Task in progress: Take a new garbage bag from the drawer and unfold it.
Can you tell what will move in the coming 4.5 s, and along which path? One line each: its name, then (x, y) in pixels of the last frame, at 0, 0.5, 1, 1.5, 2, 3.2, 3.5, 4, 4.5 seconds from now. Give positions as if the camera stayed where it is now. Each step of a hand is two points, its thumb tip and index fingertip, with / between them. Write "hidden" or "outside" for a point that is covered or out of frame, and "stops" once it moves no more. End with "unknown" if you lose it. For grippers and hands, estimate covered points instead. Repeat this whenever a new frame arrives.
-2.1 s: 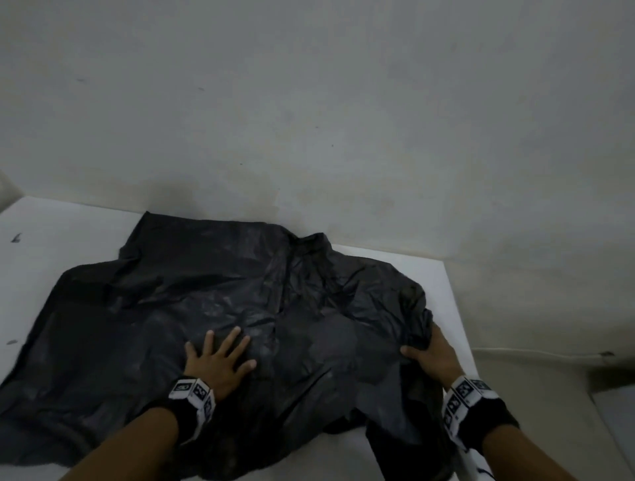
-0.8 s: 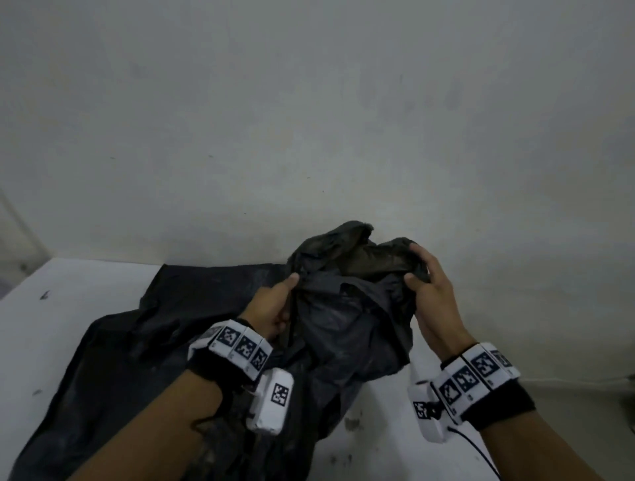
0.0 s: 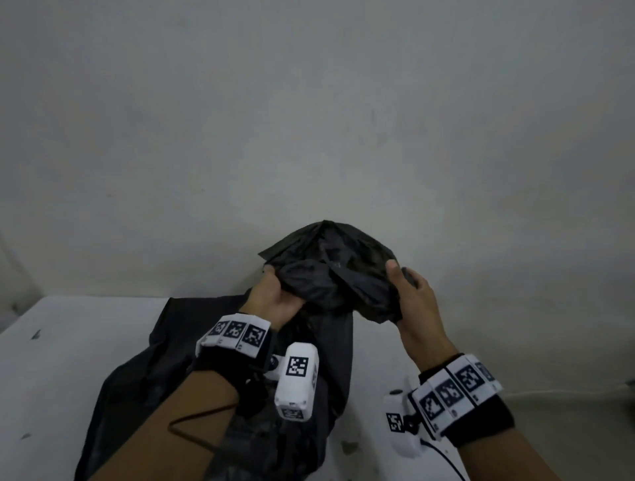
black plastic garbage bag: (303, 322) (312, 352) (330, 322) (325, 335) (276, 347) (354, 440) outside outside outside
left hand: (274, 260)/(304, 258) (336, 321)/(344, 351) (329, 271)/(337, 281) (279, 257)/(281, 285) (190, 272)/(201, 268) (273, 374)/(292, 336) (427, 356)/(480, 366) outside outside
right hand: (387, 260)/(390, 266) (392, 282)/(369, 286) (376, 291)/(404, 294) (401, 287)/(379, 297) (372, 292)/(362, 324) (553, 383)/(490, 371) outside outside outside

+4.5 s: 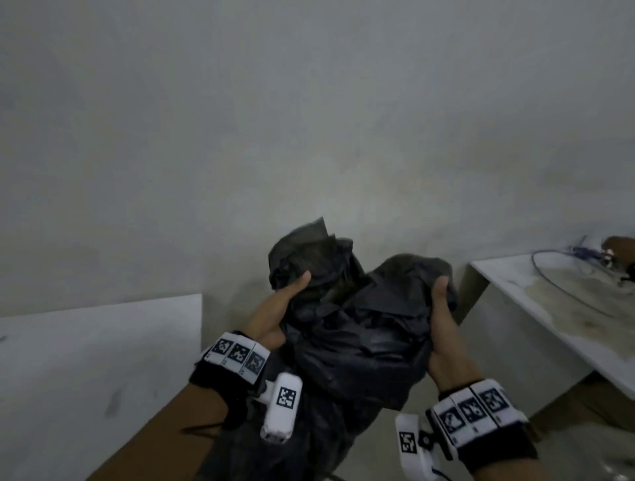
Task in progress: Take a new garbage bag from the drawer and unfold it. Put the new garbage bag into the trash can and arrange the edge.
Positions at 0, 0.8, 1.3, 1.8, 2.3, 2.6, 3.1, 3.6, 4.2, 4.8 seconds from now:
black plastic garbage bag: (347, 342) (303, 314) (276, 411) (272, 427) (275, 430) (266, 425) (267, 442) (273, 443) (276, 433) (275, 420)
left hand: (310, 276)/(327, 280) (269, 294)/(267, 300) (255, 392)/(241, 392) (265, 417)/(242, 407) (265, 428)/(249, 414) (252, 423)/(246, 415) (257, 436)/(245, 424) (267, 455)/(252, 448) (268, 429)/(253, 414) (254, 427)/(245, 416)
right hand: (440, 276)/(397, 283) (329, 281)/(324, 298) (291, 363)/(286, 372) (280, 401)/(293, 373) (279, 397)/(286, 397) (286, 389)/(271, 390) (280, 398)/(267, 406) (284, 426)/(289, 397) (292, 435)/(283, 397) (291, 399)/(299, 370)

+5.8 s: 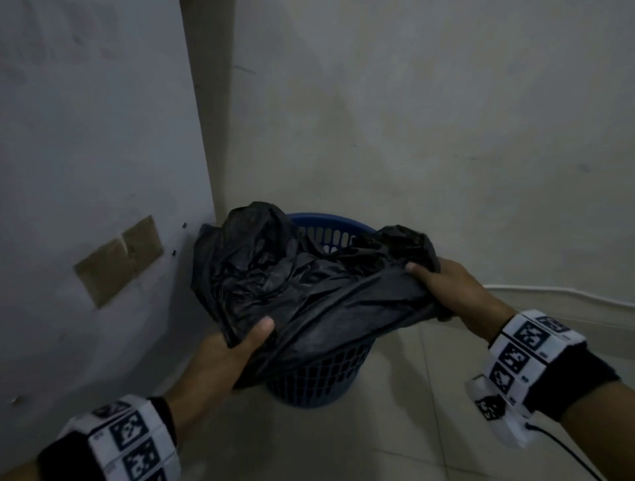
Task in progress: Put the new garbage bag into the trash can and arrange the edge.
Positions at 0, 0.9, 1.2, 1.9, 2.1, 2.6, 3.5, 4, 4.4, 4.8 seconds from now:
black plastic garbage bag: (303, 288) (306, 302) (294, 286) (297, 279) (301, 282) (303, 277) (324, 278) (316, 292) (312, 287) (308, 291)
blue plastic mesh trash can: (316, 352) (316, 352) (316, 352) (316, 352) (316, 352) (305, 364) (322, 371) (304, 378) (302, 380) (284, 385)
left hand: (270, 316)/(276, 333) (232, 318)/(223, 302) (301, 342)/(299, 318) (268, 325)/(267, 318) (250, 320)/(260, 304) (252, 313)/(265, 297) (250, 300)/(261, 277) (287, 326)/(273, 305) (245, 312)/(253, 296) (247, 316)/(255, 333)
right hand: (406, 256)/(406, 263) (395, 269)/(395, 268) (389, 264)/(375, 276) (413, 273)/(422, 249) (387, 249)/(388, 258) (424, 267)/(415, 258) (414, 256)/(408, 263) (401, 308)/(394, 317) (397, 256)/(385, 271) (390, 277)/(376, 288)

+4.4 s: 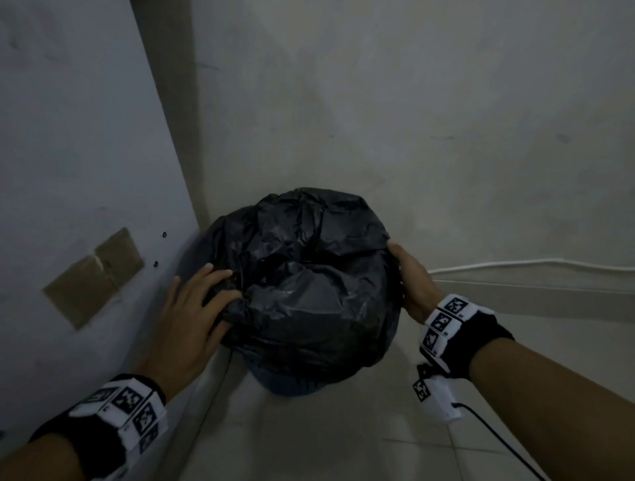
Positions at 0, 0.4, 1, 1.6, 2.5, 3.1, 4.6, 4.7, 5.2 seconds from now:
black plastic garbage bag: (301, 283) (297, 287) (293, 289) (286, 292) (290, 292) (283, 296) stops
blue plastic mesh trash can: (286, 380) (275, 385) hidden hidden hidden hidden hidden hidden (290, 410)
left hand: (232, 316)/(240, 299) (235, 319)/(246, 336) (285, 367)/(278, 379) (259, 375)/(252, 398) (330, 335)/(328, 309) (268, 321)/(228, 327) (300, 329)/(297, 307) (296, 329)/(291, 314) (236, 309)/(254, 297)
right hand: (384, 243)/(374, 259) (379, 265)/(366, 277) (364, 318)/(363, 321) (365, 350)/(366, 349) (384, 245)/(369, 259) (370, 254)/(361, 277) (357, 267)/(344, 284) (370, 271)/(366, 279) (381, 295)/(381, 294)

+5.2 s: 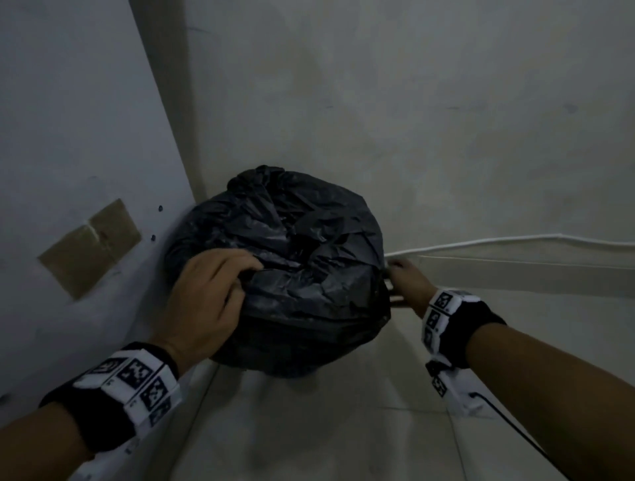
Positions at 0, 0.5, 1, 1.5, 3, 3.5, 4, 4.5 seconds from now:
black plastic garbage bag: (283, 268) (287, 267) (276, 264) (282, 261) (267, 278) (272, 272) stops
blue plastic mesh trash can: (293, 371) (288, 366) (284, 360) (279, 355) hidden hidden hidden hidden
left hand: (237, 278)/(255, 268) (296, 311)/(283, 295) (217, 279)/(240, 259) (278, 295)/(254, 300) (299, 292)/(275, 274) (272, 287)/(254, 280) (245, 287)/(237, 272) (269, 304)/(274, 269)
right hand: (382, 268)/(382, 268) (378, 233)/(362, 240) (376, 260)/(376, 268) (362, 268)/(379, 281) (339, 287)/(328, 311) (332, 295)/(334, 301) (338, 326)/(330, 315) (316, 346)/(319, 360)

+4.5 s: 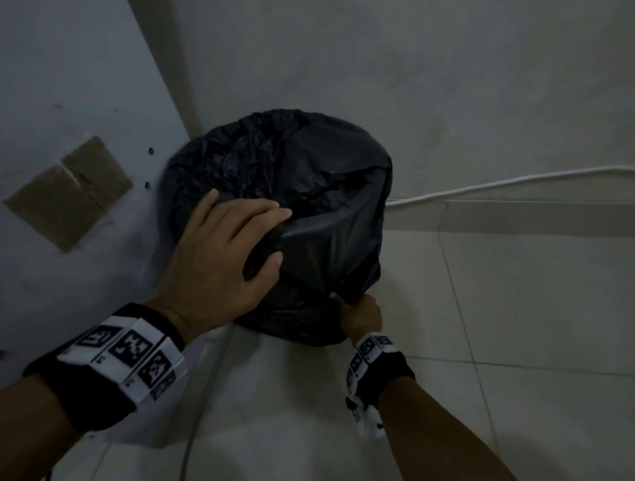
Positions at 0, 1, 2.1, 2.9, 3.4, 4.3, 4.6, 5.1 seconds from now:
left hand: (277, 251)/(282, 211) (228, 239)/(243, 223) (254, 238)/(270, 202) (301, 239)/(282, 218) (243, 229)/(229, 225) (268, 229)/(264, 218) (268, 232)/(257, 237) (285, 219)/(289, 197)
right hand: (334, 298)/(337, 311) (366, 322)/(387, 305) (367, 270)/(357, 256) (380, 293)/(378, 302) (383, 314)/(396, 314) (383, 205)/(382, 223) (386, 194)/(392, 226) (413, 197)/(400, 200)

